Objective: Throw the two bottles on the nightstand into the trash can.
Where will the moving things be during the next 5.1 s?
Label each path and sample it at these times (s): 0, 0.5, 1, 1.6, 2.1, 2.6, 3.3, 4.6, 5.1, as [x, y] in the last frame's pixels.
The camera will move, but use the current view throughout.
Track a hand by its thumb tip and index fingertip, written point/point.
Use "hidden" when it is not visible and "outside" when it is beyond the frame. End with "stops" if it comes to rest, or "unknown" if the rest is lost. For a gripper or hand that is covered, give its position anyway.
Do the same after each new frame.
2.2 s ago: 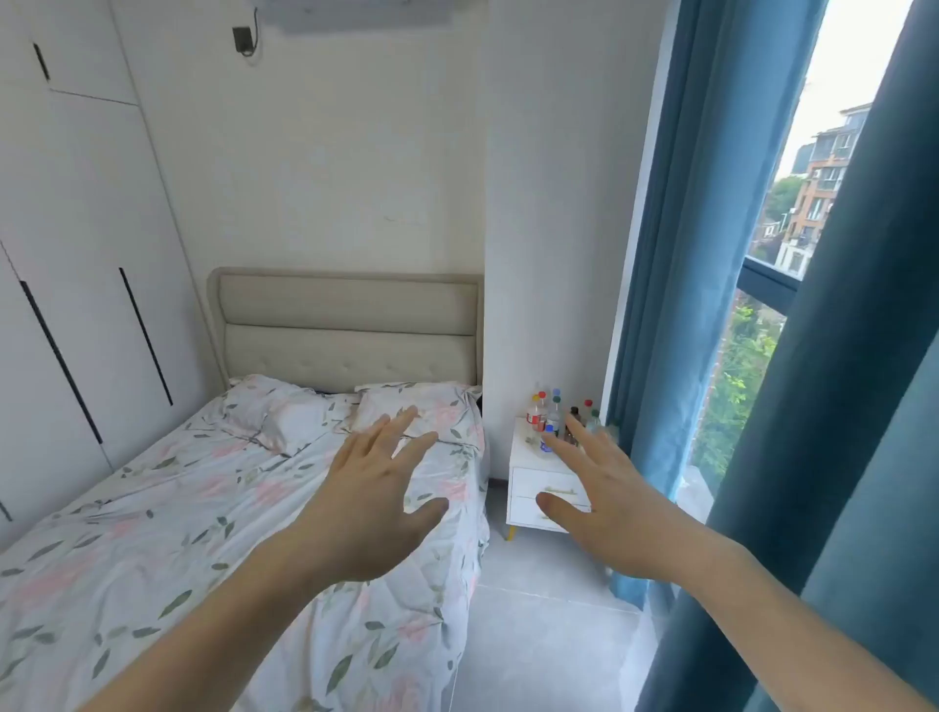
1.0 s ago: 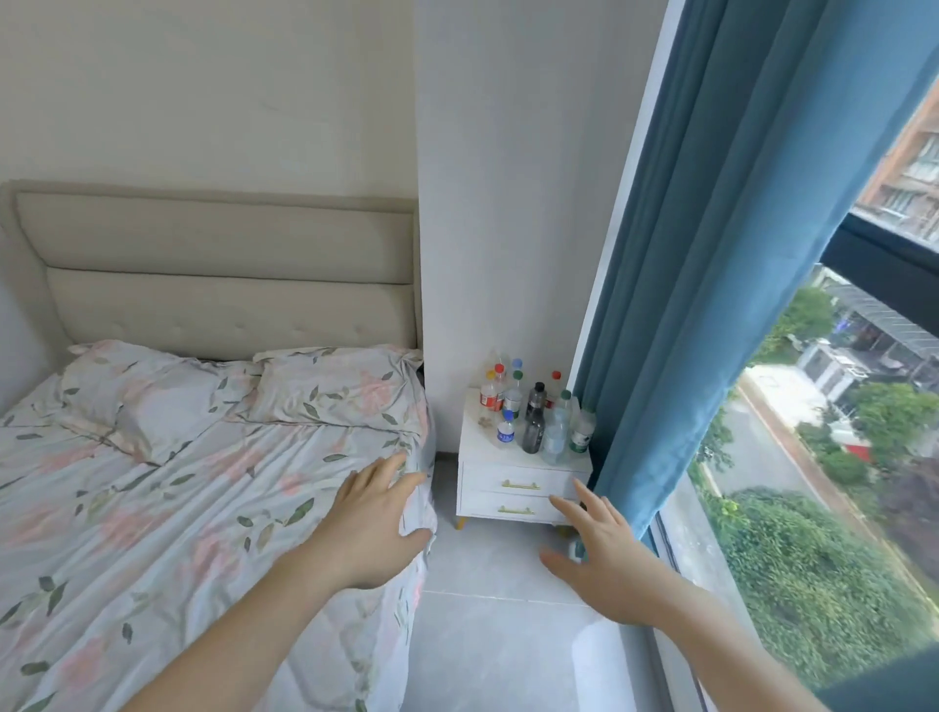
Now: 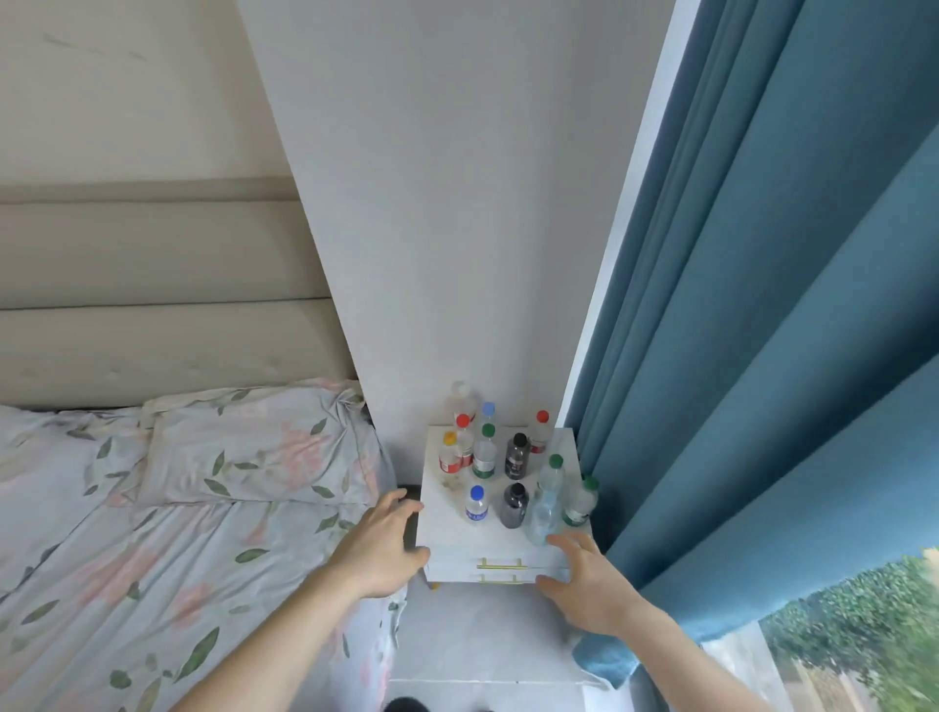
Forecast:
clear bottle with yellow cap and red label: [450, 458] [450, 458] [450, 458] [446, 454] [411, 490] [313, 684] outside hidden hidden
pale blue transparent bottle: [541, 511] [541, 511] [541, 511] [538, 510] [509, 524] [389, 615] outside hidden hidden
left hand: [427, 542]/[422, 498] [444, 463]/[441, 438] [450, 449]/[458, 429] [431, 453]/[445, 446] [405, 478]/[413, 465] [294, 696]/[302, 668] unknown
right hand: [539, 580]/[551, 540] [543, 519]/[549, 505] [535, 495]/[548, 484] [543, 509]/[539, 493] [517, 515]/[514, 498] [392, 609]/[379, 596] outside unknown

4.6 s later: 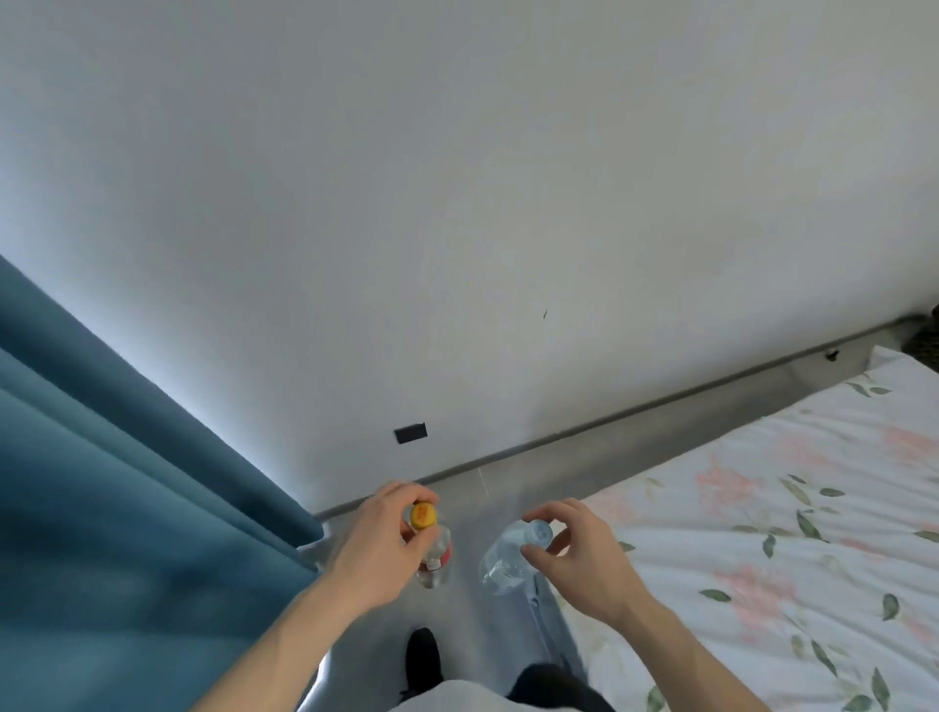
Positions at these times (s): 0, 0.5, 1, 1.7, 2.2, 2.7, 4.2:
clear bottle with yellow cap and red label: [430, 546] [467, 387] [506, 298] [663, 258] [807, 227] [932, 201] outside
pale blue transparent bottle: [512, 555] [542, 416] [542, 317] [691, 289] [855, 266] outside outside
left hand: [436, 524]/[439, 501] [465, 390]/[472, 375] [505, 305]/[515, 298] [660, 266]/[672, 263] [806, 225]/[820, 226] outside outside
right hand: [524, 548]/[524, 525] [544, 416]/[546, 399] [549, 327]/[550, 313] [698, 298]/[703, 288] [859, 271]/[865, 264] outside outside

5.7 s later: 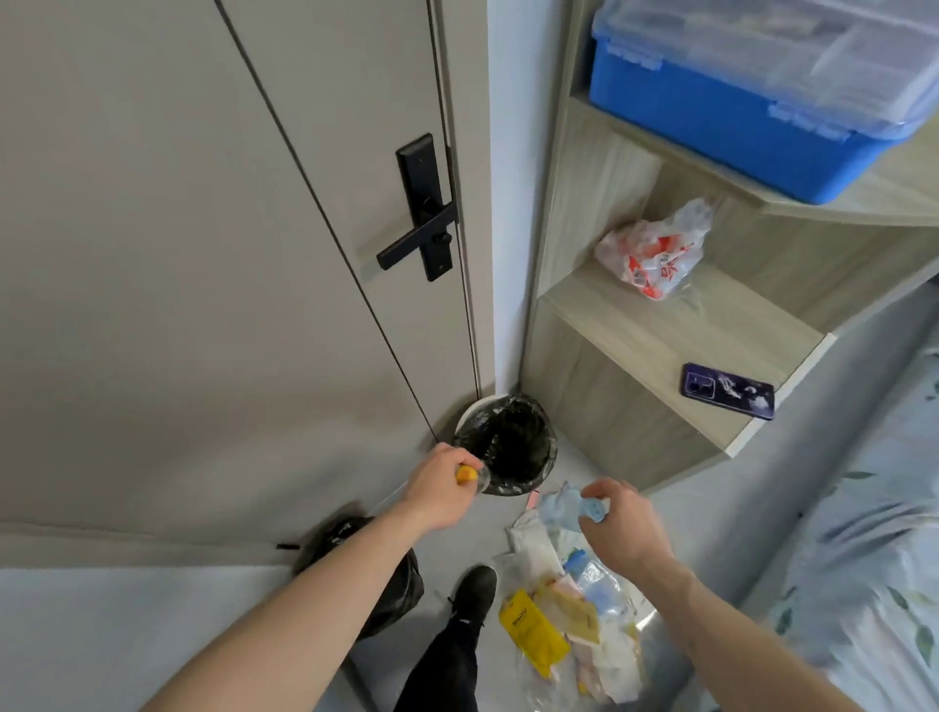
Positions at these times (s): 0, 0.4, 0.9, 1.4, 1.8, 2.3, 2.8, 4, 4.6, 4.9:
clear bottle with yellow cap and red label: [474, 476] [486, 434] [492, 447] [489, 445] [486, 446] [482, 448] [482, 448] hidden hidden hidden
pale blue transparent bottle: [569, 509] [543, 454] [515, 448] [512, 454] [517, 450] [516, 460] [516, 460] hidden hidden hidden
left hand: [472, 476]/[482, 471] [487, 436]/[494, 431] [491, 451]/[499, 445] [482, 449]/[494, 439] [478, 450]/[492, 433] [490, 524]/[511, 501] outside unknown
right hand: [586, 518]/[582, 498] [552, 456]/[550, 444] [523, 446]/[517, 437] [516, 452]/[513, 441] [519, 456]/[516, 438] [568, 569]/[579, 536] outside unknown

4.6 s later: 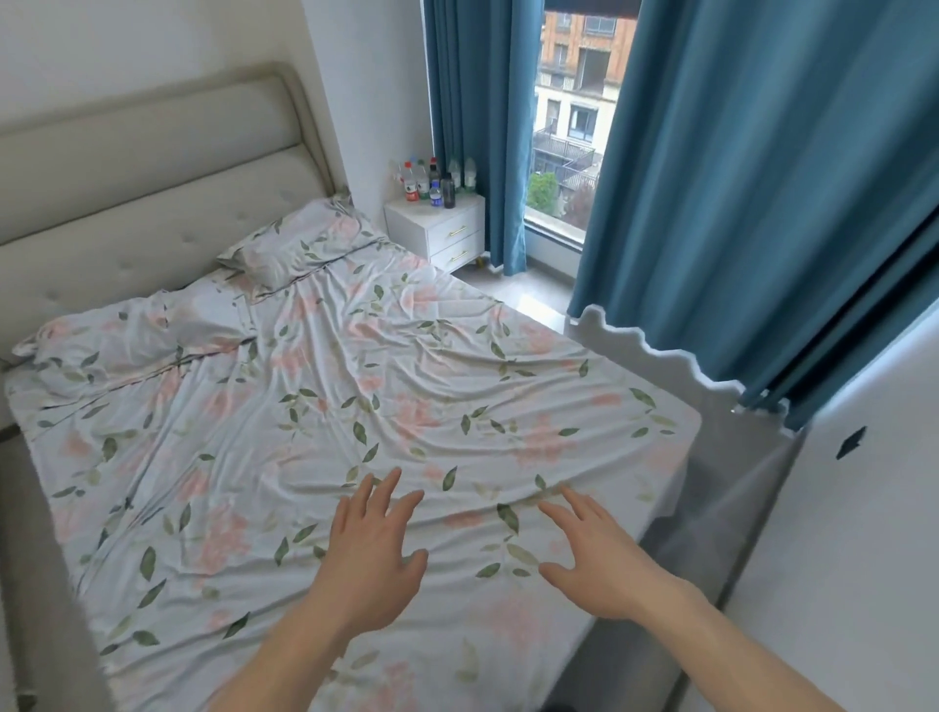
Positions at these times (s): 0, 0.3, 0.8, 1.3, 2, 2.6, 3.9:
left hand: [425, 536]/[422, 477] [493, 454]/[484, 407] [641, 313]/[623, 282] [665, 272]/[649, 247] [728, 181]/[711, 167] [657, 152]/[639, 140] [484, 115]/[471, 110]
right hand: [539, 559]/[540, 492] [601, 467]/[598, 416] [711, 321]/[694, 291] [756, 279]/[742, 253] [781, 185]/[762, 172] [703, 140]/[684, 129] [513, 113]/[501, 110]

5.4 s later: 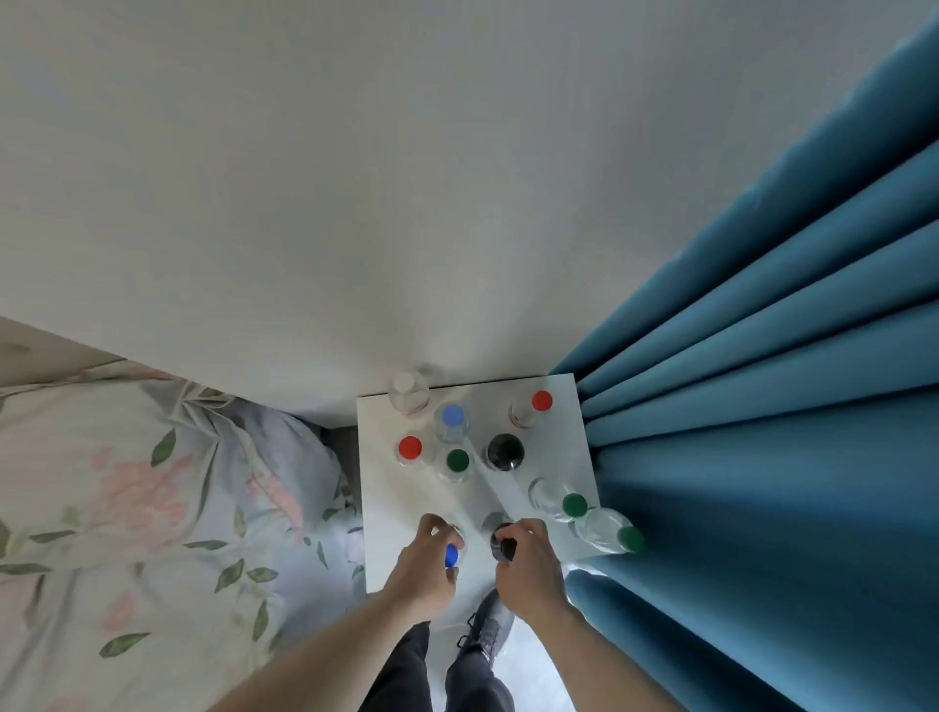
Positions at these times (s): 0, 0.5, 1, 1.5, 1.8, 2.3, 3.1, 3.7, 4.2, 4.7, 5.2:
small clear bottle with dark blue cap: [452, 548] [429, 580] outside outside outside hidden hidden hidden hidden hidden hidden
dark bottle with black cap: [500, 539] [525, 565] [498, 702] outside outside hidden hidden hidden hidden hidden hidden
left hand: [448, 568]/[459, 552] [433, 610]/[439, 587] outside outside unknown
right hand: [508, 567]/[500, 544] [529, 598]/[523, 580] outside outside unknown

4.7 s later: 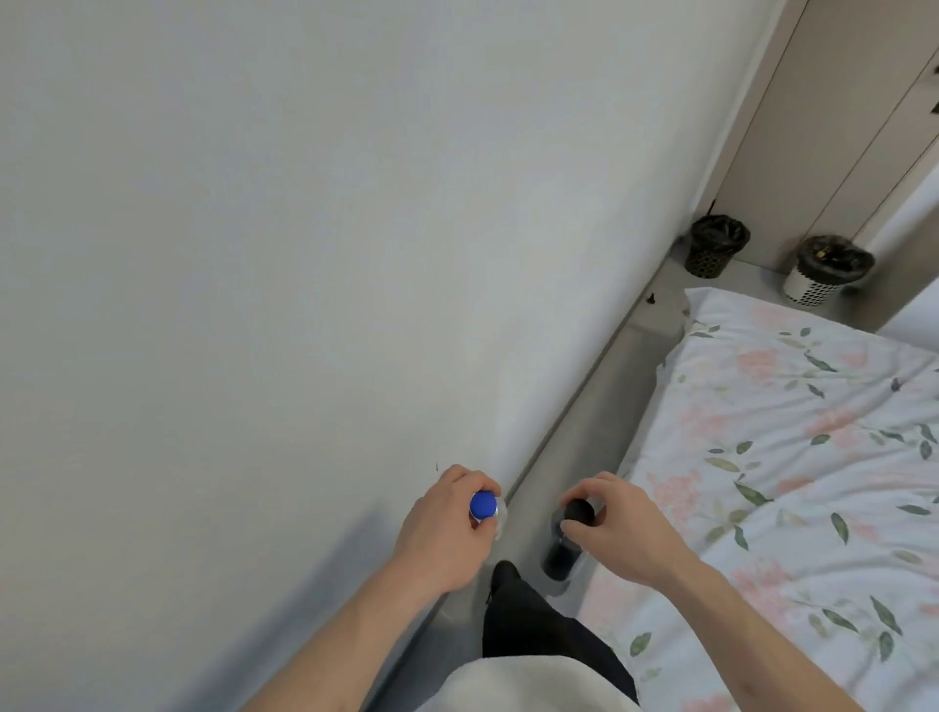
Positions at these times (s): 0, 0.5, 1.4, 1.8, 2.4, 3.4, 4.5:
small clear bottle with dark blue cap: [490, 512] [583, 354] [700, 197] [734, 166] [772, 131] [823, 108] [869, 171]
dark bottle with black cap: [568, 539] [633, 380] [738, 207] [767, 181] [814, 144] [861, 113] [895, 169]
left hand: [491, 514]/[501, 494] [584, 356]/[592, 346] [699, 193]/[707, 190] [733, 164]/[739, 160] [771, 127]/[778, 125] [824, 107]/[830, 105] [864, 171]/[871, 171]
right hand: [565, 522]/[561, 510] [634, 374]/[632, 364] [742, 203]/[742, 196] [769, 178]/[772, 169] [816, 142]/[817, 136] [864, 115]/[868, 108] [894, 171]/[897, 168]

